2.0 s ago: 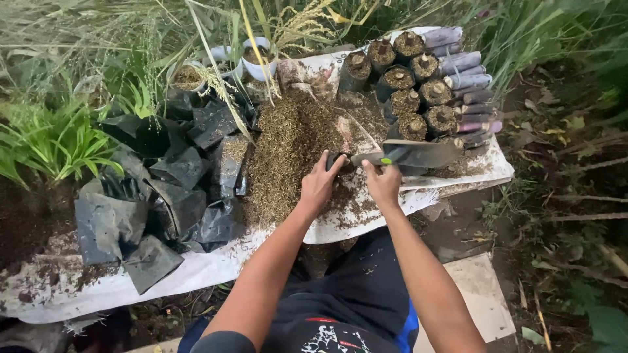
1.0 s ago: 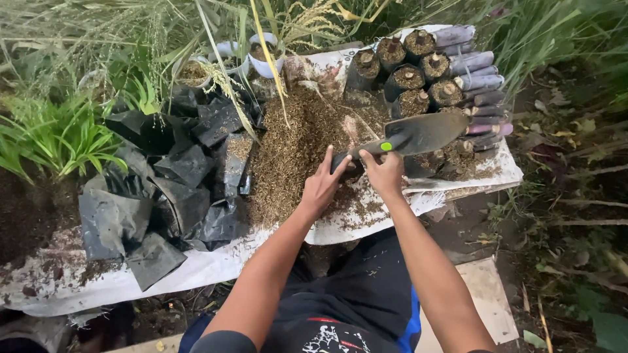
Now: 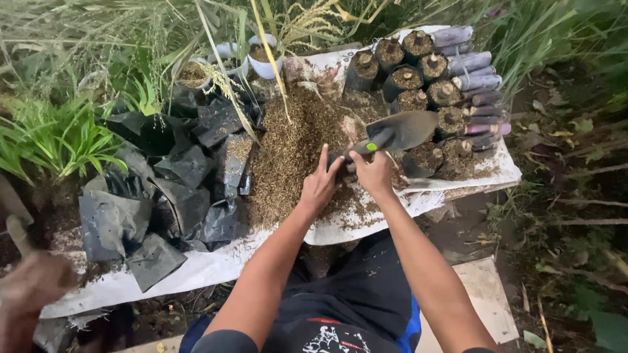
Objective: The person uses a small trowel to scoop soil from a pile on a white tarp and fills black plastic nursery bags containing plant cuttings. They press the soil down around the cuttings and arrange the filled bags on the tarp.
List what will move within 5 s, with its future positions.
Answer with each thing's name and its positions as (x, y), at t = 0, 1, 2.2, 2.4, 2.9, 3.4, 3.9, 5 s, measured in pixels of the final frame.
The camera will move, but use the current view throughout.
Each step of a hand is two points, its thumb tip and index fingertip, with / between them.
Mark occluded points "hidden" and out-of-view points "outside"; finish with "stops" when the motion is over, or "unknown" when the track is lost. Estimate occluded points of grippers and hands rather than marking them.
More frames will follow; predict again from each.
gray trowel with green handle accents: (385, 138) (381, 149) (382, 174) (381, 172) (388, 163) (371, 161) (396, 165) (401, 145)
right hand: (353, 154)/(363, 152) (349, 163)/(359, 164) (350, 179)/(361, 172) (350, 180)/(362, 174) (356, 169)/(366, 164) (342, 162)/(355, 155) (360, 172)/(371, 165) (368, 153)/(374, 155)

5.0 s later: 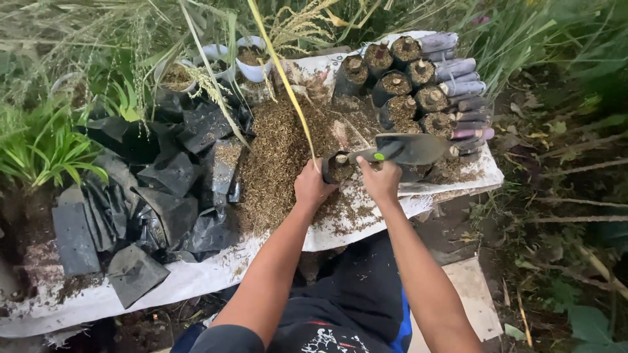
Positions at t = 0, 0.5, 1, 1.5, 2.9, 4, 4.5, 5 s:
gray trowel with green handle accents: (392, 151) (387, 152) (383, 146) (382, 144) (382, 151) (373, 154) (370, 153) (394, 149)
left hand: (335, 187)/(322, 161) (337, 186)/(322, 161) (331, 183)/(321, 161) (347, 184)/(320, 156) (356, 176)/(323, 153) stops
right hand: (361, 159)/(366, 161) (357, 164)/(362, 163) (360, 156)/(367, 148) (356, 155)/(365, 146) (361, 164)/(366, 156) (353, 163)/(358, 159) (348, 167)/(352, 162) (365, 159)/(374, 150)

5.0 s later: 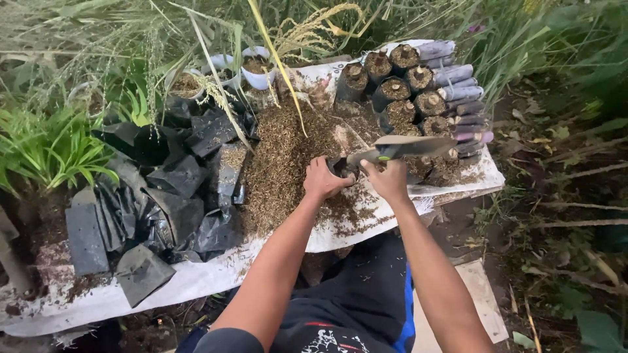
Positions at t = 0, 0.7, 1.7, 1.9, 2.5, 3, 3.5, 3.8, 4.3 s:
gray trowel with green handle accents: (394, 151) (389, 156) (383, 164) (382, 170) (388, 171) (398, 155) (388, 149) (377, 149) (410, 146)
left hand: (357, 181)/(327, 159) (351, 170)/(328, 158) (352, 157)/(328, 159) (353, 158)/(329, 159) (356, 158)/(331, 160) (358, 160)/(328, 160) (356, 170)/(329, 161) (357, 172)/(330, 161) (358, 166)/(330, 162)
right hand: (365, 160)/(375, 151) (363, 167)/(373, 155) (357, 171)/(365, 163) (355, 175)/(363, 166) (358, 175)/(369, 167) (368, 163)/(375, 162) (359, 159)/(365, 161) (358, 159)/(364, 159) (376, 158)/(383, 158)

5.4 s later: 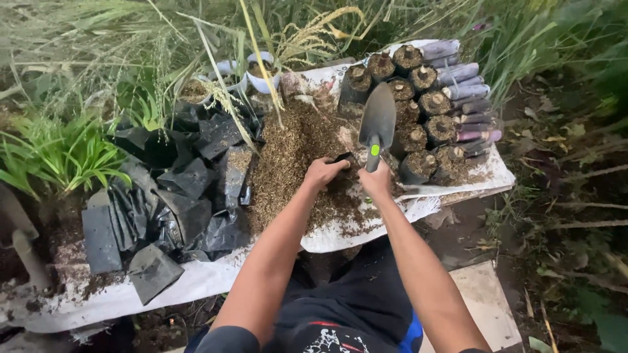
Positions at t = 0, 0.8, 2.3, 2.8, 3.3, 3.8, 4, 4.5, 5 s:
gray trowel with green handle accents: (376, 140) (414, 125) (391, 147) (384, 145) (400, 144) (381, 143) stops
left hand: (348, 165)/(332, 162) (351, 167)/(337, 168) (355, 168)/(336, 166) (358, 170)/(336, 167) (357, 164)/(332, 162) (359, 170)/(336, 164) (362, 179)/(332, 154) (349, 198)/(341, 155) (347, 194)/(341, 162)
right hand: (363, 172)/(365, 171) (383, 145)/(384, 154) (369, 157)/(377, 154) (364, 154)/(370, 147) (382, 168)/(387, 169) (367, 172)/(376, 172) stops

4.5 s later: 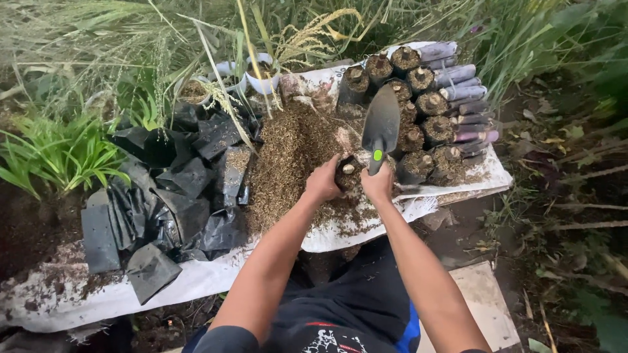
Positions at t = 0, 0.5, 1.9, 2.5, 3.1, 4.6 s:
gray trowel with green handle accents: (379, 143) (380, 144) (386, 151) (371, 180) (352, 230) (350, 199)
black nursery bag with cutting: (348, 174) (347, 174) (350, 174) (339, 150) (325, 139) (314, 143)
left hand: (347, 198)/(339, 156) (344, 194)/(338, 162) (346, 194)/(335, 169) (342, 171)/(327, 149) (330, 163)/(311, 138) (319, 163)/(302, 139)
right hand: (366, 170)/(373, 169) (365, 172)/(371, 171) (371, 175)/(375, 180) (369, 200)/(371, 199) (374, 248)/(370, 234) (370, 223)/(374, 216)

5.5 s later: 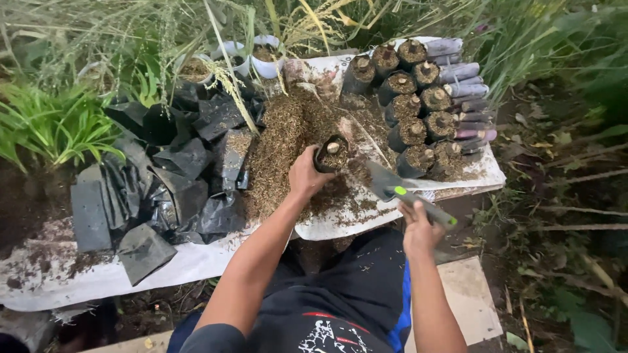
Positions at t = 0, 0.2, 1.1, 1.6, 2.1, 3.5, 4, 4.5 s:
gray trowel with green handle accents: (398, 190) (414, 184) (399, 153) (392, 144) (385, 144) (393, 149) (408, 158) (396, 150)
black nursery bag with cutting: (331, 155) (335, 158) (337, 164) stops
right hand: (416, 201)/(422, 204) (436, 192)/(441, 195) (412, 155)/(420, 151) (408, 146)/(415, 129) (402, 154)/(403, 138) (408, 162)/(411, 147) (429, 168)/(437, 157) (412, 156)/(422, 144)

